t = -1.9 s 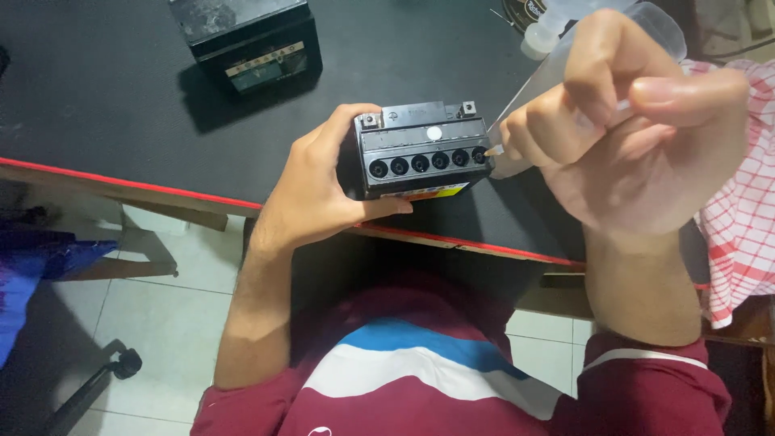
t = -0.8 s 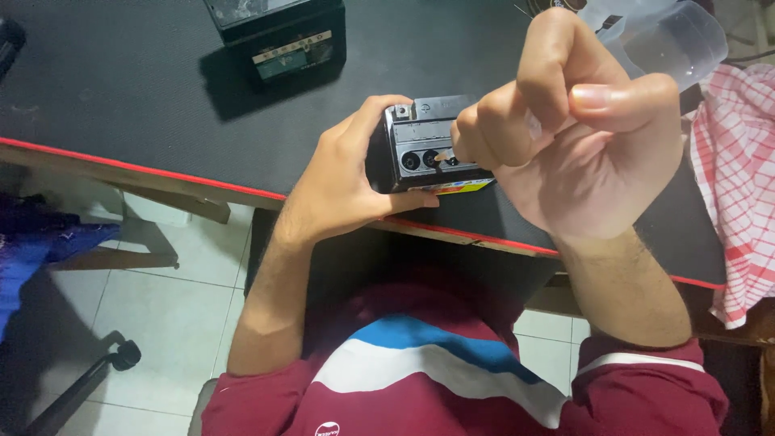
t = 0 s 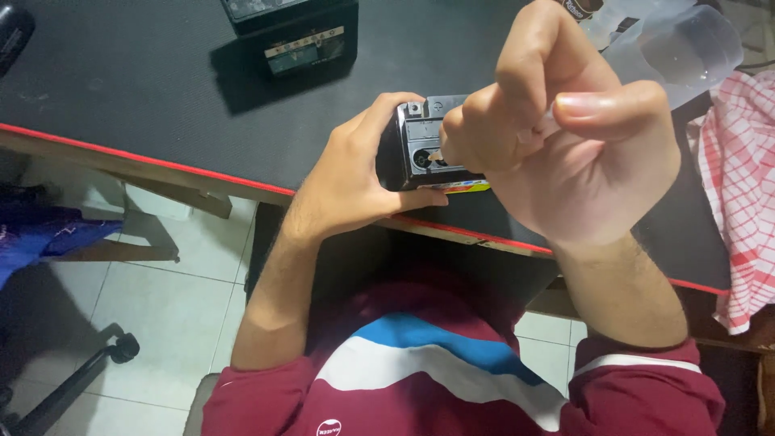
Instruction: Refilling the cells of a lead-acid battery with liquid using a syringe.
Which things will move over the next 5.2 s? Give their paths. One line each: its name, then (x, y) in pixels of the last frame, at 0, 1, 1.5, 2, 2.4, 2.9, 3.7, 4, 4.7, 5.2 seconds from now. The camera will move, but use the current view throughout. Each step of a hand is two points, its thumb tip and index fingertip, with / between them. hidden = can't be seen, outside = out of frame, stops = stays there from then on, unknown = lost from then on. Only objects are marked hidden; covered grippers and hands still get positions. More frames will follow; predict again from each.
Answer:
black battery with six open cells: (426, 143) (482, 161) stops
thin plastic syringe: (509, 136) (639, 112) hidden hidden hidden hidden hidden hidden hidden hidden
left hand: (449, 201)/(425, 109) (441, 214)/(417, 68) (715, 66)/outside outside outside outside outside/(741, 24) outside outside outside
right hand: (565, 111)/(537, 107) outside outside outside outside outside (744, 64)/(720, 29) (746, 56)/(728, 29) (758, 58)/(757, 49) (767, 40)/(770, 57)

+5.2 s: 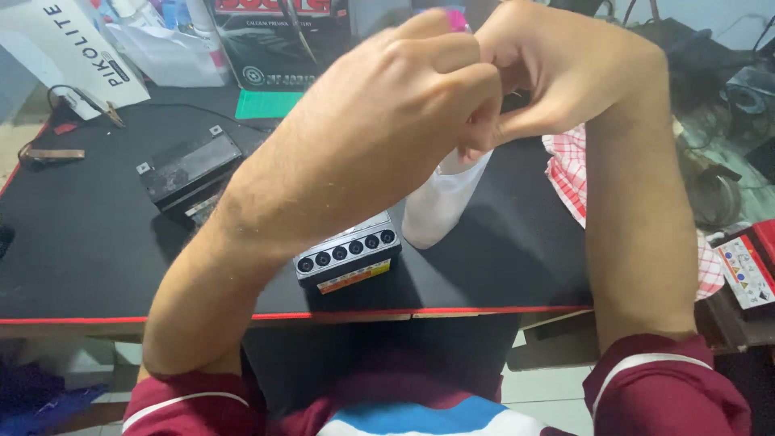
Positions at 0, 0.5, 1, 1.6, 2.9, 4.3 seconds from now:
left hand: (444, 106)/(459, 138) (456, 94)/(470, 128) (440, 95)/(465, 124) (450, 89)/(464, 120) (433, 77)/(459, 121) (443, 107)/(456, 110)
right hand: (467, 141)/(480, 148) (468, 146)/(482, 146) (462, 142)/(512, 124) (467, 142)/(505, 132) (463, 149)/(482, 137) (479, 149)/(451, 116)

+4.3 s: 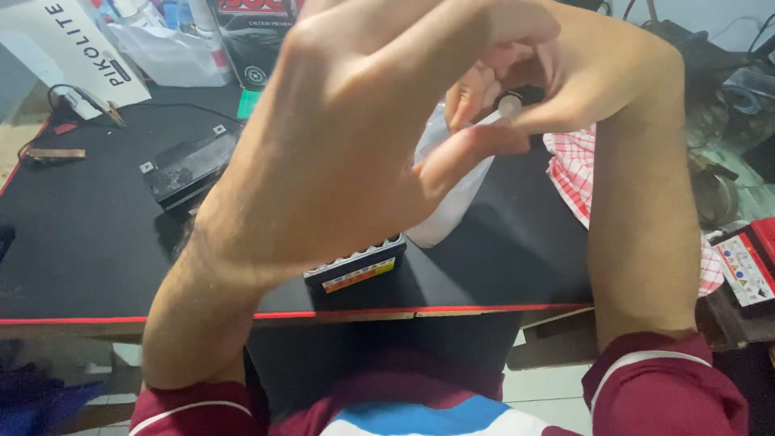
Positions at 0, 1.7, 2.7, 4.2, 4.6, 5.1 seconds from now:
black battery with six open cells: (355, 260) (347, 243) (352, 253) stops
thin plastic syringe: (503, 111) (526, 165) (476, 273) (478, 282) (464, 288) (458, 289)
left hand: (454, 104)/(469, 106) (339, 288)/(310, 226) (340, 296)/(309, 235) stops
right hand: (484, 147)/(456, 114) (589, 185)/(587, 170) (524, 311)/(515, 282) (554, 323)/(505, 308) (539, 323)/(485, 306) (516, 318)/(473, 307)

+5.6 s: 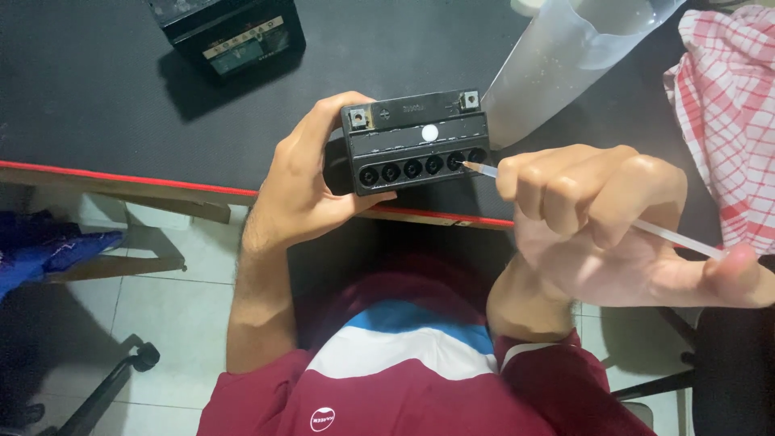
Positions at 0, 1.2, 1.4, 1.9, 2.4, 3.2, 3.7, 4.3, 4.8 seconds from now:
thin plastic syringe: (593, 208) (557, 201) (550, 201) (534, 214) (512, 205) (496, 209) (474, 204) (456, 213) (436, 206)
right hand: (758, 261)/(607, 241) (676, 231)/(585, 237) (648, 228)/(585, 239) (664, 247)/(578, 256) (603, 230)/(568, 239) (600, 231)/(556, 243) (554, 213)/(527, 231) (557, 232)/(526, 231) (537, 209)/(497, 227)

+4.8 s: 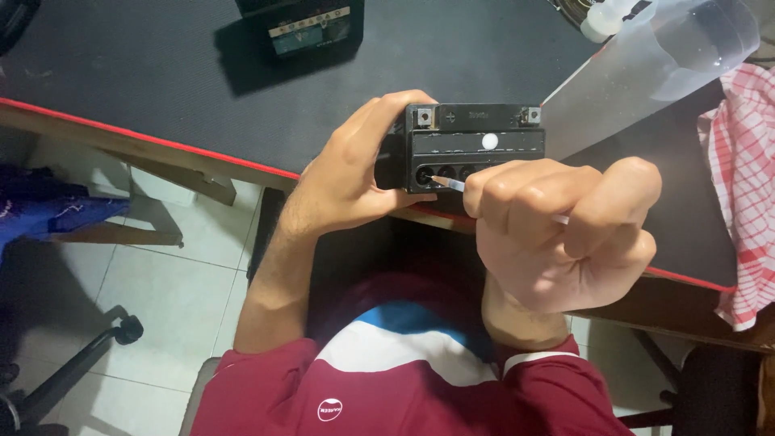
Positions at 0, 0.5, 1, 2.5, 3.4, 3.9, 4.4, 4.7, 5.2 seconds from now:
thin plastic syringe: (521, 207) (685, 173) outside outside outside outside outside outside outside
left hand: (432, 182)/(431, 110) (442, 191)/(429, 99) (495, 77)/outside outside outside outside/(771, 53) outside outside/(774, 50) (751, 49)/outside
right hand: (641, 220)/(578, 234) outside/(767, 252) outside outside outside outside outside outside outside

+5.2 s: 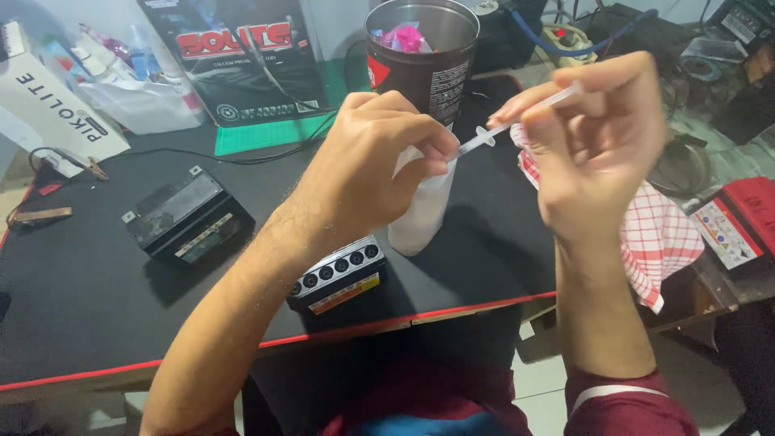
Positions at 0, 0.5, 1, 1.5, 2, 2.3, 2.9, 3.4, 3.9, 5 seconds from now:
thin plastic syringe: (484, 137) (483, 143) (480, 149) (479, 140) (475, 148) (481, 146) (475, 145) (477, 145) (500, 133) (470, 285)
left hand: (435, 163)/(450, 158) (439, 164)/(445, 159) (431, 164)/(437, 171) (433, 164)/(439, 163) (429, 163)/(432, 168) (437, 166)/(439, 164) (446, 167)/(439, 164) (448, 159)/(443, 161) (304, 243)/(274, 202) (337, 313)/(297, 261)
right hand: (527, 97)/(562, 89) (548, 107)/(596, 92) (551, 100)/(591, 94) (551, 90)/(606, 91) (542, 107)/(598, 104) (550, 99)/(612, 101) (533, 105)/(586, 93) (503, 127)/(512, 129) (517, 117)/(519, 124) (553, 334)/(514, 307)

